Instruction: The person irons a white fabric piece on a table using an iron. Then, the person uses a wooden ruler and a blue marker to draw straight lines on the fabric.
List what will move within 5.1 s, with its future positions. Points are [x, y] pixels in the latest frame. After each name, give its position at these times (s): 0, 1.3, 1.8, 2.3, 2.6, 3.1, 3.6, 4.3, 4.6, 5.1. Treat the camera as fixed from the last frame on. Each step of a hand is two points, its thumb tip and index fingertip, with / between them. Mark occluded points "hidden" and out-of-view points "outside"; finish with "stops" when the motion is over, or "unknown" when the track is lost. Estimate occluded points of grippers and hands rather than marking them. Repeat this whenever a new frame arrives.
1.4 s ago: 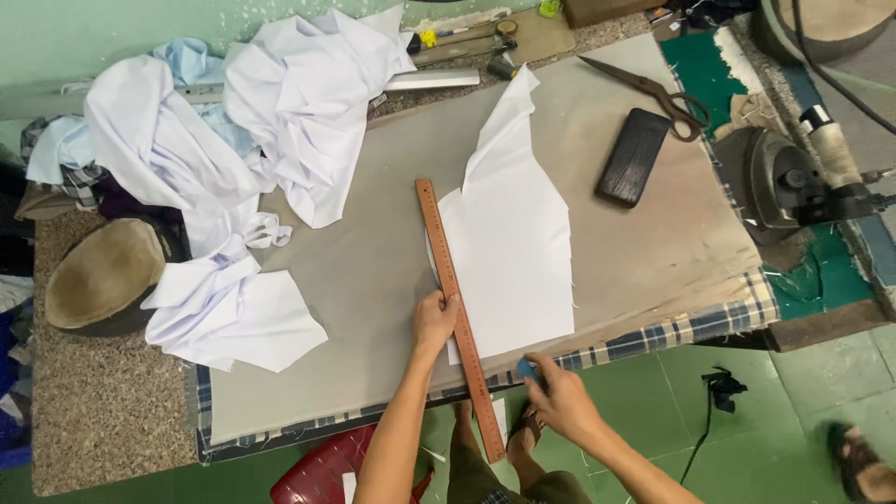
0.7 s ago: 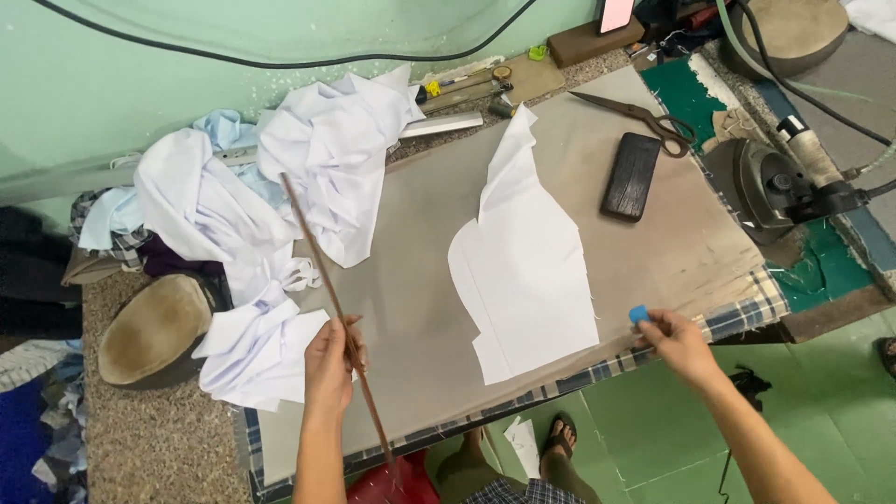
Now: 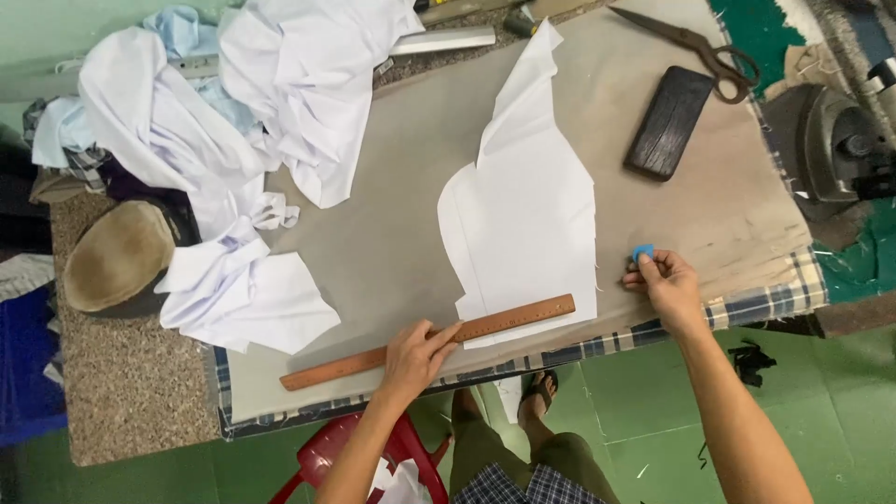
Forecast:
wooden ruler: [430, 342] [445, 339] [442, 339] [442, 339] [445, 339] [441, 339] [443, 340] [402, 200] stops
blue tailor's chalk: [643, 253] [619, 307] [607, 310] [597, 309] [597, 309] [596, 308] [612, 313] [591, 195] [570, 171] [560, 157]
left hand: [453, 342]/[461, 326] [463, 343]/[474, 326] [465, 342]/[476, 325] [468, 343]/[478, 324] [467, 343]/[479, 325] [467, 342]/[477, 326] [466, 344]/[476, 325] [423, 199]/[434, 184] stops
right hand: [644, 257]/[642, 258] [620, 314]/[623, 308] [608, 323]/[618, 300] [599, 322]/[601, 300] [599, 321]/[601, 297] [598, 321]/[599, 298] [613, 327]/[613, 306] [596, 207]/[604, 184] [573, 184]/[582, 161] [562, 169]/[573, 149]

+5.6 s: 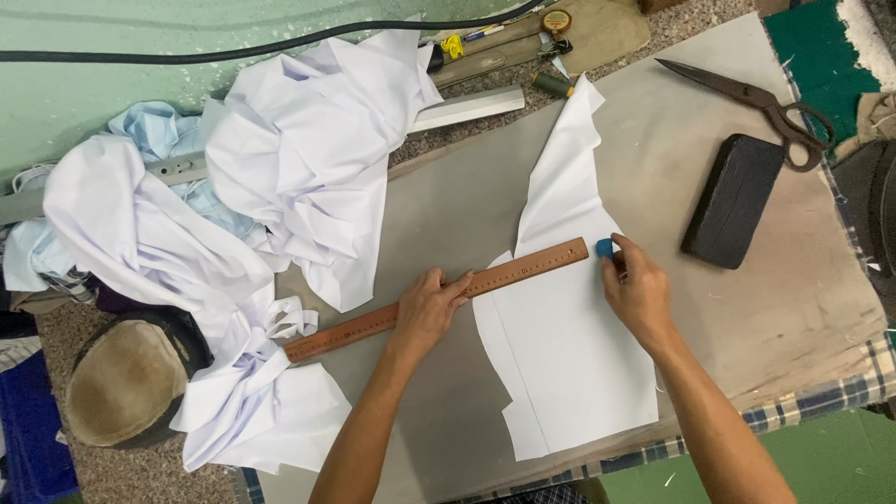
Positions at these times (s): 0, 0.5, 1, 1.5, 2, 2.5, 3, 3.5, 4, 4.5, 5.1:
wooden ruler: [437, 300] [435, 299] [461, 310] [623, 495] [608, 386] [598, 359] [603, 356] [604, 355] [604, 354] [607, 358] [611, 360]
blue tailor's chalk: [603, 248] [601, 253] [722, 313] [756, 355] [729, 335] [728, 335] [694, 325] [694, 320] [695, 317] [695, 319] [660, 291]
left hand: [463, 297]/[470, 282] [461, 297]/[469, 277] [483, 345]/[473, 330] outside/[639, 503] [604, 369]/[601, 374] [593, 340]/[585, 345] [598, 340]/[590, 346] [600, 344]/[592, 350] [601, 342]/[594, 351] stops
right hand: [610, 261]/[615, 237] [608, 266]/[606, 243] [726, 327]/[734, 301] [767, 373]/[762, 340] [739, 349]/[738, 321] [740, 348]/[740, 322] [703, 336]/[706, 310] [703, 331]/[705, 305] [704, 330]/[705, 305] [705, 331]/[706, 307] [667, 305]/[669, 281]

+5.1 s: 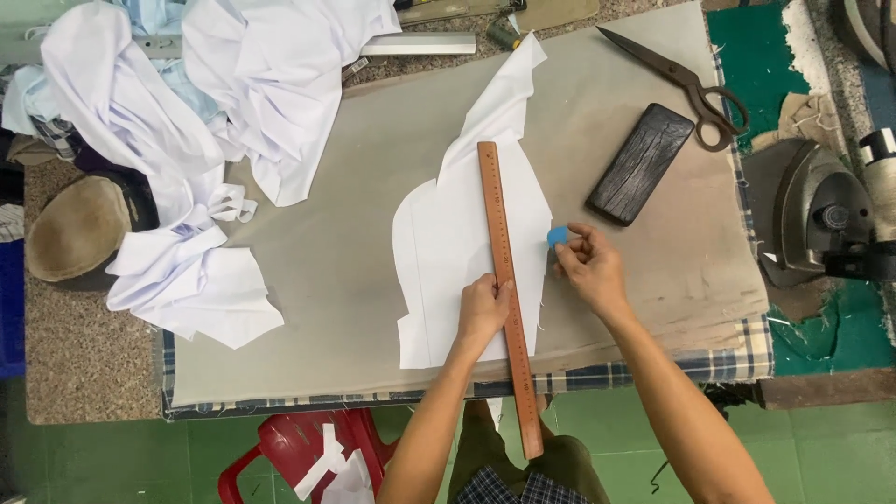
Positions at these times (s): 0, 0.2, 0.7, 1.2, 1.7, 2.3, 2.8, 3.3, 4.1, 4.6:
wooden ruler: [508, 298] [508, 299] [509, 298] [510, 297] [508, 299] [426, 391] [433, 370] stops
blue tailor's chalk: [557, 235] [531, 209] [509, 175] [506, 166] [529, 341] [637, 350] [543, 329] [529, 342] [521, 344] [426, 355]
left hand: [505, 282]/[500, 293] [505, 282]/[502, 293] [504, 286]/[502, 296] [503, 288]/[504, 298] [505, 284]/[502, 294] [408, 389]/[411, 384] [412, 374]/[420, 376] stops
right hand: [559, 246]/[569, 229] [533, 220]/[541, 199] [512, 186]/[515, 164] [509, 178]/[510, 156] [531, 362]/[526, 338] [643, 373]/[648, 343] [553, 331]/[548, 325] [540, 345]/[534, 341] [532, 350]/[526, 345] [434, 357]/[432, 358]

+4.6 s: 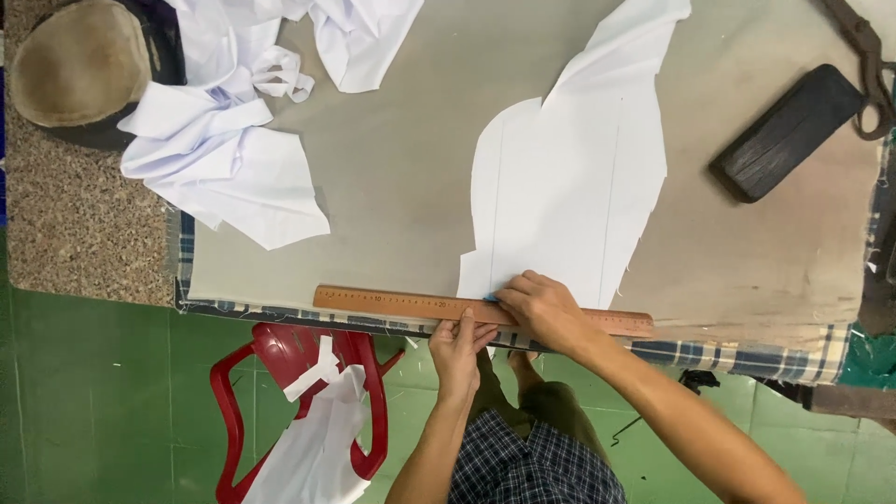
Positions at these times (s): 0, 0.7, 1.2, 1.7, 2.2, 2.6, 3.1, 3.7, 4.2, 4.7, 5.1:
wooden ruler: [480, 311] [475, 313] [174, 401] [514, 410] [557, 410] [561, 408] [561, 406] [555, 409] [459, 417] [457, 406] [455, 402]
blue tailor's chalk: [491, 297] [701, 298] outside [709, 412] [657, 277] [620, 282] [598, 285] [640, 279] [581, 255] [498, 276] [485, 274]
left hand: [468, 312]/[471, 314] [463, 314]/[461, 325] [172, 395]/[219, 375] [530, 388]/[522, 361] [574, 384]/[556, 362] [578, 386]/[557, 360] [577, 384]/[557, 357] [575, 386]/[555, 360] [476, 379]/[453, 360] [474, 371]/[455, 349] [474, 370]/[455, 346]
right hand: [501, 301]/[497, 301] [717, 315]/[712, 296] outside [728, 396]/[704, 400] [669, 285]/[658, 279] [632, 293]/[623, 279] [611, 290]/[605, 279] [656, 287]/[650, 275] [595, 267]/[587, 252] [511, 282]/[502, 268] [497, 279]/[491, 269]

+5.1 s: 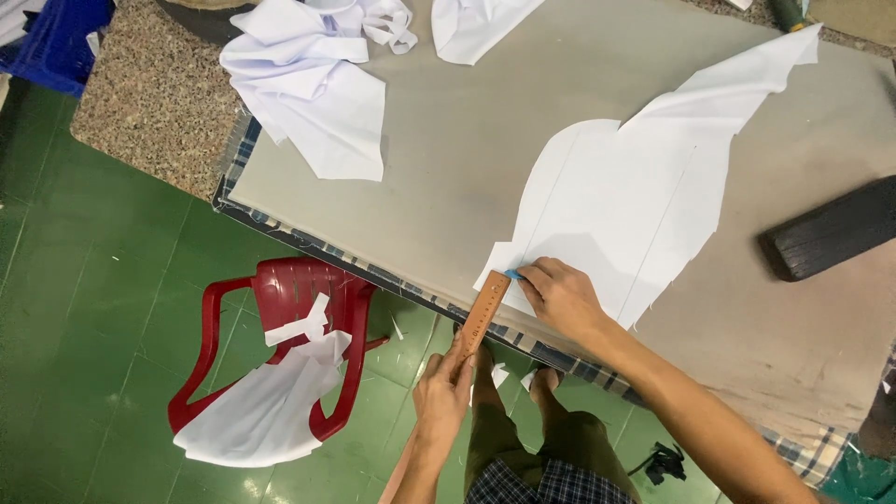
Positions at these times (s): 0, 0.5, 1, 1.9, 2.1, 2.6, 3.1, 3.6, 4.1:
wooden ruler: [442, 386] [445, 390] [401, 364] [467, 253] stops
blue tailor's chalk: [512, 273] [572, 273] outside [635, 357] [641, 354] [637, 349] [638, 347] [600, 332] [583, 331]
left hand: [470, 362]/[459, 333] [467, 366]/[455, 338] [392, 351]/[370, 317] [501, 275]/[523, 271] [503, 278]/[527, 272] stops
right hand: [523, 281]/[520, 271] [585, 280]/[586, 262] outside [635, 363]/[637, 359] [639, 359]/[640, 356] [636, 353]/[637, 352] [636, 353]/[638, 351] [596, 342]/[600, 340] [577, 337]/[584, 335]

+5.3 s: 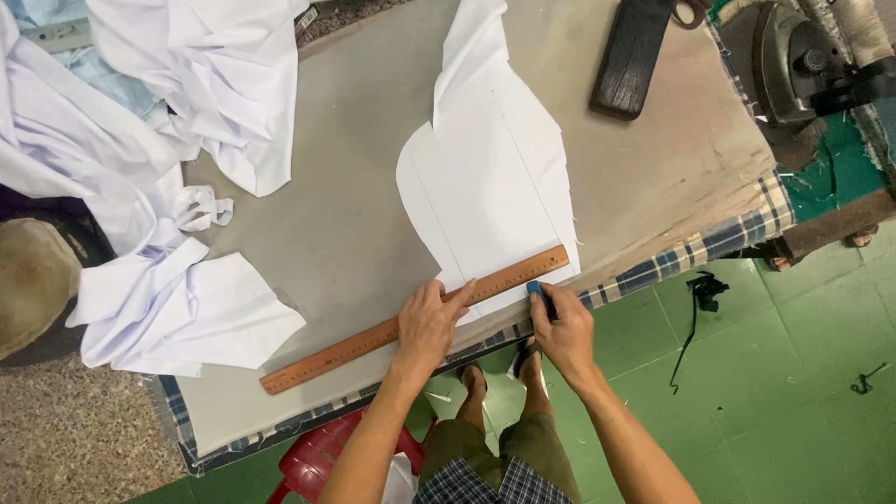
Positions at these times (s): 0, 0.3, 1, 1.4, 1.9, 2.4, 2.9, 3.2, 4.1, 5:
wooden ruler: [417, 319] [416, 318] [418, 319] [463, 272] [464, 260] [414, 354] [514, 328] [517, 295] stops
blue tailor's chalk: [533, 287] [532, 287] [530, 286] [526, 282] [605, 328] [581, 230] [568, 240] [523, 213] [502, 248] [468, 283]
left hand: [467, 307]/[474, 287] [468, 307]/[474, 287] [467, 307]/[475, 288] [508, 259]/[506, 227] [507, 241]/[497, 204] [409, 349]/[415, 345] [502, 330]/[512, 328] [504, 297]/[512, 300] [499, 304]/[510, 306] [503, 302]/[517, 306]
right hand: [536, 295]/[537, 287] [534, 294]/[536, 286] [531, 296]/[534, 288] [528, 292]/[531, 285] [604, 337]/[610, 326] [592, 240]/[591, 237] [575, 238]/[573, 240] [532, 211]/[530, 212] [512, 247]/[509, 246] [480, 280]/[463, 279]

